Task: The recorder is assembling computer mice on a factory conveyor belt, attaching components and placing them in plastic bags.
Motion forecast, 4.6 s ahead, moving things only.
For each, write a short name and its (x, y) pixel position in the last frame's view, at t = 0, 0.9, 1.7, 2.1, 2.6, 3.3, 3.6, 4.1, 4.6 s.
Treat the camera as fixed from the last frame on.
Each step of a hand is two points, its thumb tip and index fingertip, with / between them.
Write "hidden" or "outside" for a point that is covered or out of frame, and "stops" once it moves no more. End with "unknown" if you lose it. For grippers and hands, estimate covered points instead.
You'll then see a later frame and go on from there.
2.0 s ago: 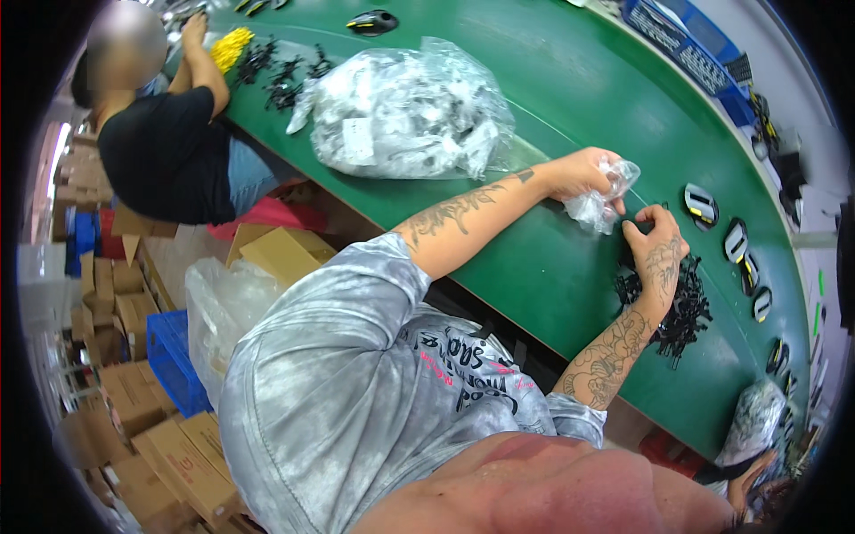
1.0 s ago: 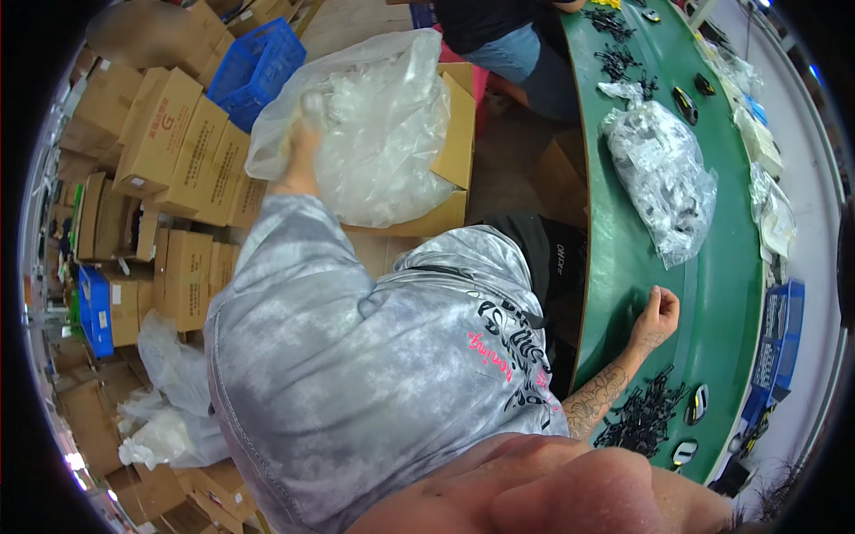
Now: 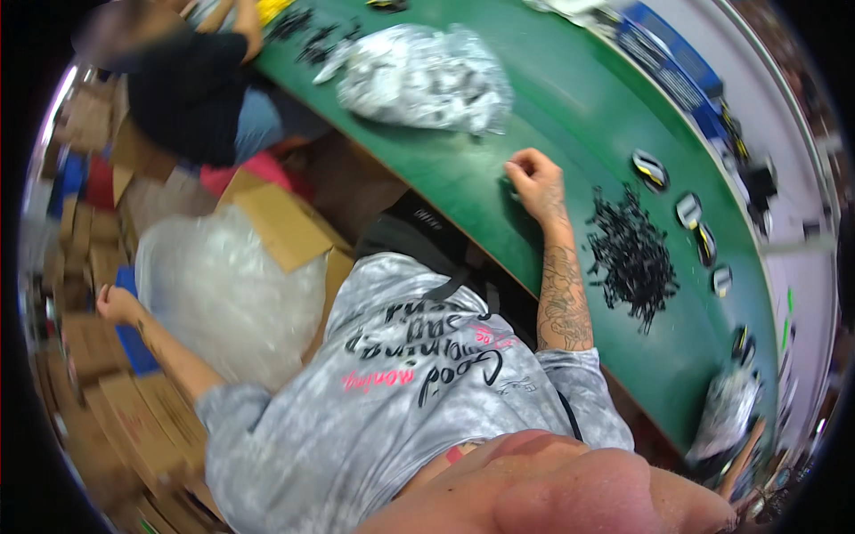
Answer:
black and silver computer mouse: (649, 170) (640, 153) (604, 136) (599, 141) (596, 151) (594, 167) (594, 162) (565, 160) (522, 61)
black plastic trim piece: hidden hidden (621, 201) (615, 146) (596, 148) (594, 154) (601, 140) hidden hidden
left hand: (113, 292)/(112, 286) (631, 162)/(630, 138) (586, 129)/(598, 122) (590, 141)/(603, 124) (589, 147)/(603, 131) (589, 140)/(602, 138) (586, 123)/(599, 131) (582, 165)/(607, 140) (556, 102)/(567, 85)
right hand: (510, 165)/(514, 164) (514, 241)/(519, 242) (614, 208)/(622, 215) (615, 150)/(616, 149) (610, 149)/(621, 151) (594, 147)/(624, 155) (599, 143)/(625, 144) (600, 148)/(620, 157) (596, 143)/(611, 139)

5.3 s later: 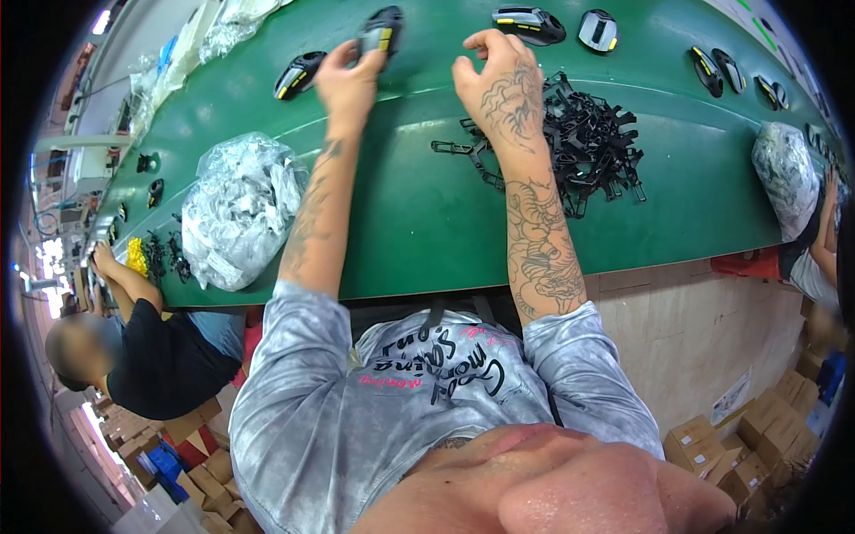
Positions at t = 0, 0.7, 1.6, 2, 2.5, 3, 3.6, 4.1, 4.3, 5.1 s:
black and silver computer mouse: (381, 33) (307, 111) (337, 106) (352, 106) (358, 92) (383, 100) (390, 95) (398, 88) (391, 90) (323, 43)
black and silver computer mouse: (529, 24) (529, 24) (529, 24) (529, 24) (529, 24) (529, 24) (529, 24) (529, 24) (529, 24) (407, 29)
black plastic trim piece: hidden (399, 104) (406, 104) (418, 102) (409, 94) (407, 102) (396, 99) (390, 82) (381, 83) hidden
left hand: (376, 51)/(354, 42) (384, 100)/(389, 69) (407, 115)/(408, 72) (404, 113)/(410, 77) (382, 100)/(387, 69) (382, 99)/(396, 74) (370, 104)/(386, 74) (391, 119)/(380, 70) (387, 112)/(365, 76) (404, 53)/(382, 18)
right hand: (464, 60)/(474, 46) (403, 105)/(410, 95) (412, 96)/(431, 47) (412, 91)/(449, 43) (411, 89)/(436, 89) (391, 102)/(430, 64) (395, 98)/(418, 60) (400, 91)/(417, 56) (408, 88)/(433, 53) (454, 139)/(456, 115)

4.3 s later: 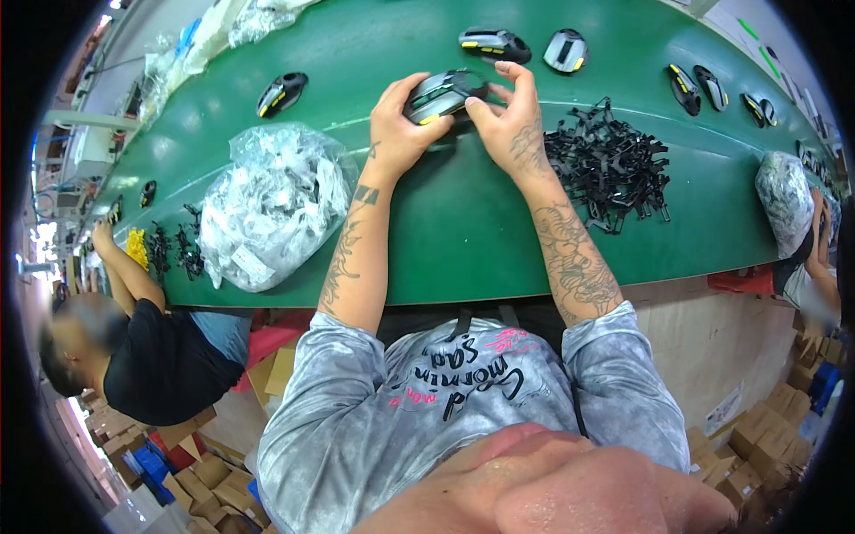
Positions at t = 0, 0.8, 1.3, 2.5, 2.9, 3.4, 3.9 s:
black and silver computer mouse: (445, 96) (266, 86) stops
black and silver computer mouse: (494, 45) (461, 39) (442, 103) (474, 112) (472, 114) (477, 113) (485, 112)
black plastic trim piece: hidden (500, 157) (495, 139) (476, 119) (466, 118) (466, 120) (474, 120)
left hand: (443, 117)/(422, 79) (455, 61)/(433, 23) (435, 119)/(428, 77) (462, 119)/(465, 89) (450, 110)/(457, 89) (448, 113)/(454, 92) (443, 114)/(456, 89)
right hand: (471, 96)/(495, 66) (508, 150)/(508, 127) (488, 147)/(491, 141) (473, 114)/(504, 83) (470, 115)/(495, 89) (455, 118)/(490, 79) (480, 95)/(496, 74)

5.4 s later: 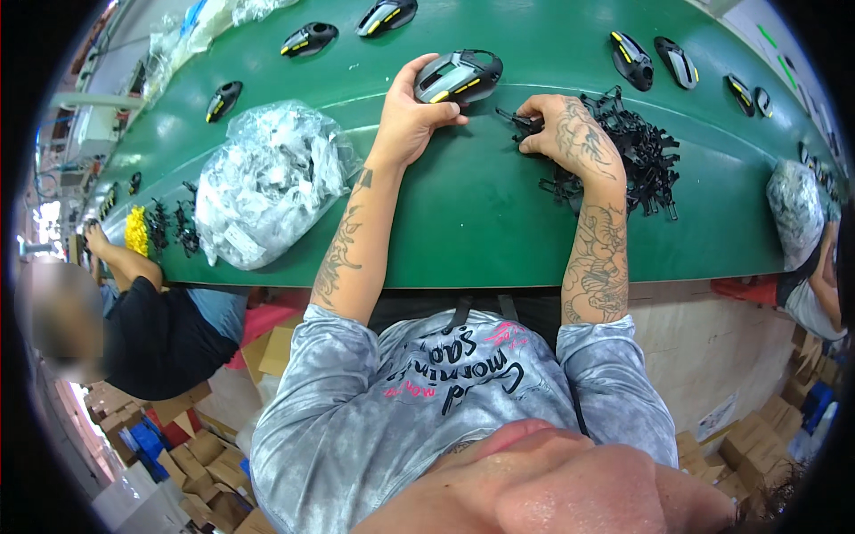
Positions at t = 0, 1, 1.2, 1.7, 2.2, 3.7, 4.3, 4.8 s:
black and silver computer mouse: (458, 77) (468, 69) (471, 74) (495, 87) (506, 97) (364, 34) stops
black and silver computer mouse: (632, 60) (632, 60) (632, 60) (632, 60) (632, 60) (632, 60) (485, 60) (436, 68)
black plastic trim piece: (518, 121) (481, 133) (477, 147) (479, 94) (488, 104) hidden hidden hidden
black plastic trim piece: hidden hidden hidden (471, 166) (471, 166) hidden (472, 139) (424, 243)
left hand: (458, 100)/(440, 56) (446, 87)/(443, 52) (448, 88)/(447, 55) (463, 104)/(467, 65) (468, 101)/(473, 76) (493, 11)/outside (479, 95)/(468, 51) (470, 100)/(460, 57)
right hand: (528, 147)/(529, 114) (479, 151)/(491, 130) (477, 156)/(476, 141) (493, 89)/(492, 87) (482, 96)/(515, 66) (440, 191)/(434, 155) (477, 153)/(458, 125) (472, 208)/(449, 175)

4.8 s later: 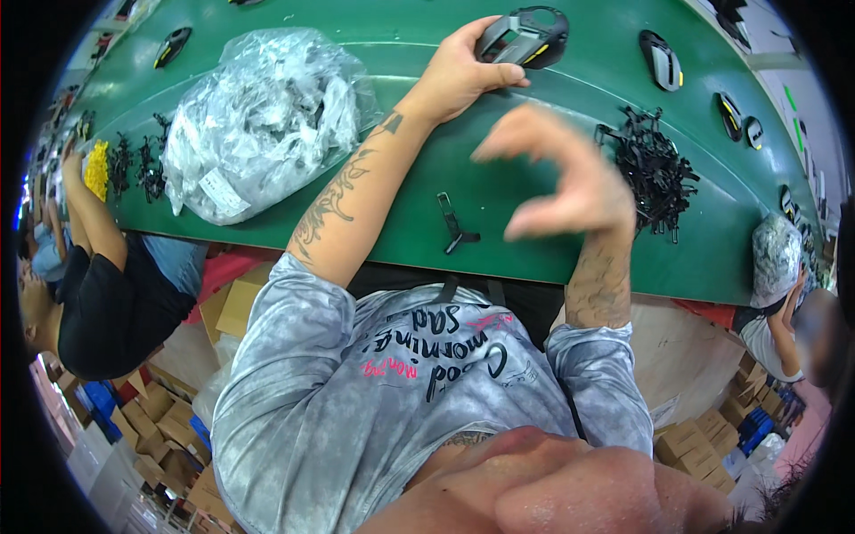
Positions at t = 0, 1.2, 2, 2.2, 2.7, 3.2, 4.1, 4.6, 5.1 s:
black and silver computer mouse: (522, 39) (531, 74) (547, 78) (554, 83) (546, 71) (481, 41) outside stops
black and silver computer mouse: (660, 60) (660, 60) (660, 60) (660, 60) (660, 60) (660, 60) (649, 41) (538, 21) (529, 46)
black plastic trim piece: (454, 227) (548, 80) (542, 84) (544, 89) (545, 71) hidden hidden hidden hidden
black plastic trim piece: hidden hidden hidden hidden hidden hidden (569, 113) (565, 111) (588, 103)
left hand: (525, 78)/(518, 28) (512, 70)/(517, 39) (526, 74)/(535, 50) (532, 79)/(542, 54) (527, 85)/(534, 45) (487, 62)/(468, 14) (549, 14)/outside (497, 53)/(499, 1) (527, 86)/(528, 27)
right hand: (514, 199)/(500, 159) (567, 85)/(555, 69) (547, 83)/(596, 53) (538, 83)/(583, 55) (560, 75)/(588, 43) (607, 68)/(631, 63) (572, 127)/(573, 103) (581, 135)/(566, 108) (595, 96)/(593, 90)

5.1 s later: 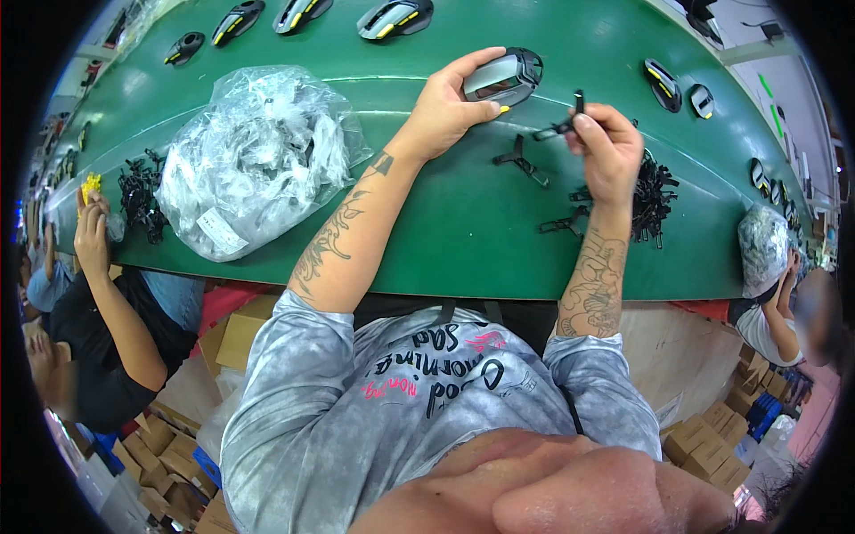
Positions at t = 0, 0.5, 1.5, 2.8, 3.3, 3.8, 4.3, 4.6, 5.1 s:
black and silver computer mouse: (504, 79) (521, 97) (529, 99) (509, 120) (457, 52) (413, 6) stops
black and silver computer mouse: (663, 84) (663, 84) (663, 84) (663, 84) (663, 84) (622, 84) (538, 116) (522, 96) (527, 96)
black plastic trim piece: (564, 123) (531, 107) (526, 110) hidden hidden hidden hidden hidden hidden
black plastic trim piece: (521, 160) (521, 160) (521, 160) (521, 160) (485, 146) (514, 177) (550, 85) (539, 102) (525, 104)
left hand: (504, 113)/(502, 54) (516, 123)/(517, 72) (514, 128)/(524, 75) (514, 149)/(528, 92) (513, 10)/outside (574, 69)/(580, 33) (518, 127)/(515, 79) (517, 119)/(515, 71) (513, 113)/(523, 72)
right hand: (569, 116)/(567, 110) (551, 101)/(551, 101) (546, 99)/(551, 106) (538, 101)/(547, 89) (488, 166)/(487, 140) (505, 156)/(506, 150) (573, 102)/(566, 87) (559, 112)/(547, 90) (549, 109)/(563, 84)

